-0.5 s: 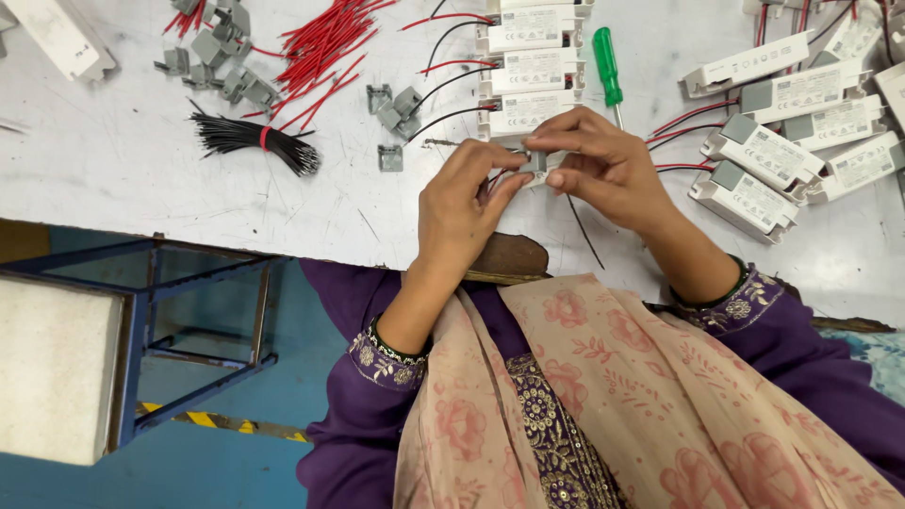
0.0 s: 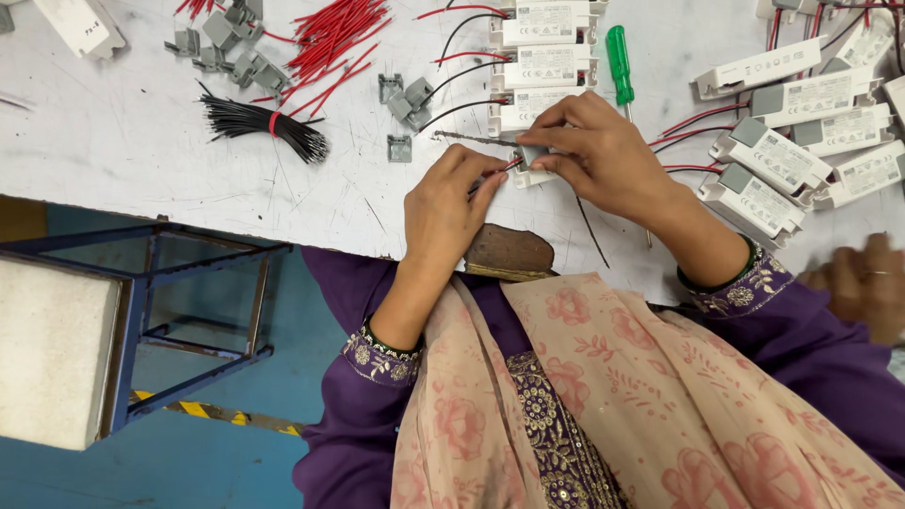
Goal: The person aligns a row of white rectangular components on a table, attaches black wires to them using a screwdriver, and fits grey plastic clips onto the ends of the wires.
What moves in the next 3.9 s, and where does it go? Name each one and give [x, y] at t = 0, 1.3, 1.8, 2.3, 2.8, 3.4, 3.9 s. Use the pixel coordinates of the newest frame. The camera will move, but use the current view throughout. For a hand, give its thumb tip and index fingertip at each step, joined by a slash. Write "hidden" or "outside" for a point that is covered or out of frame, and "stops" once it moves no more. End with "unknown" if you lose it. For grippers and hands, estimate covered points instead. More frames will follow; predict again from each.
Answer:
white LED driver with wires: [554, 164] [560, 165] [566, 165] [590, 148] hidden hidden hidden
white LED driver with wires: [544, 109] [544, 109] [544, 109] [544, 109] [544, 109] [544, 109] [557, 145]
grey plastic clip: [532, 156] [536, 177] [538, 181] [561, 167] hidden hidden hidden
grey plastic clip: hidden hidden hidden hidden [516, 184] [558, 157] [585, 89]
left hand: [504, 175]/[500, 167] [529, 203]/[507, 152] [529, 185]/[526, 157] [528, 178]/[513, 143] [464, 151]/[521, 148] [512, 170]/[527, 129] [520, 153]/[524, 139]
right hand: [536, 167]/[520, 140] [531, 186]/[534, 144] [526, 183]/[535, 154] [554, 163]/[568, 132] unknown

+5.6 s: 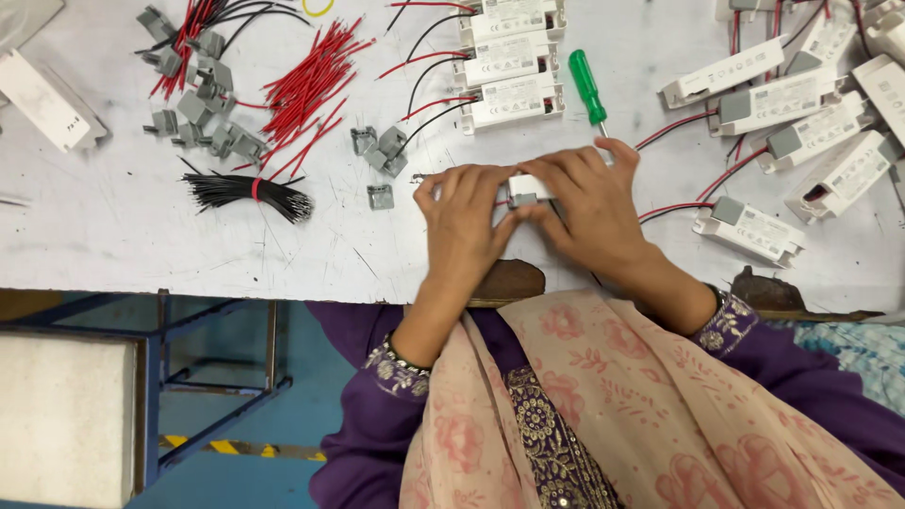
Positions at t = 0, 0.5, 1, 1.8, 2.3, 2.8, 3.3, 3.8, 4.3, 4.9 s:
white LED driver with wires: [546, 187] [550, 193] [642, 107] hidden hidden hidden hidden hidden hidden hidden
white LED driver with wires: [513, 103] [513, 103] [513, 103] [513, 103] [513, 103] [513, 103] [550, 134] [518, 171] stops
grey plastic clip: [523, 199] [528, 203] [615, 122] hidden hidden hidden hidden hidden hidden hidden
grey plastic clip: hidden hidden hidden [449, 168] [500, 183] [542, 109] [553, 85] [498, 162] stops
bunch of grey plastic clips: [383, 170] [383, 170] [383, 170] [452, 199] [489, 216] [443, 181] hidden hidden hidden hidden
left hand: [529, 215]/[510, 169] [522, 209]/[518, 183] [515, 193]/[477, 140] [432, 164]/[448, 136] [494, 190]/[504, 160] [449, 119]/[462, 133] [512, 158]/[503, 143] [473, 176]/[467, 169] [468, 179]/[459, 168] [479, 181]/[472, 172]
right hand: [517, 210]/[526, 166] [511, 201]/[527, 176] [602, 118]/[628, 86] [509, 178]/[503, 144] [517, 185]/[512, 166] [570, 114]/[563, 101] [554, 101]/[547, 72] [495, 181]/[483, 148] [491, 193]/[484, 162] [496, 182]/[494, 154]

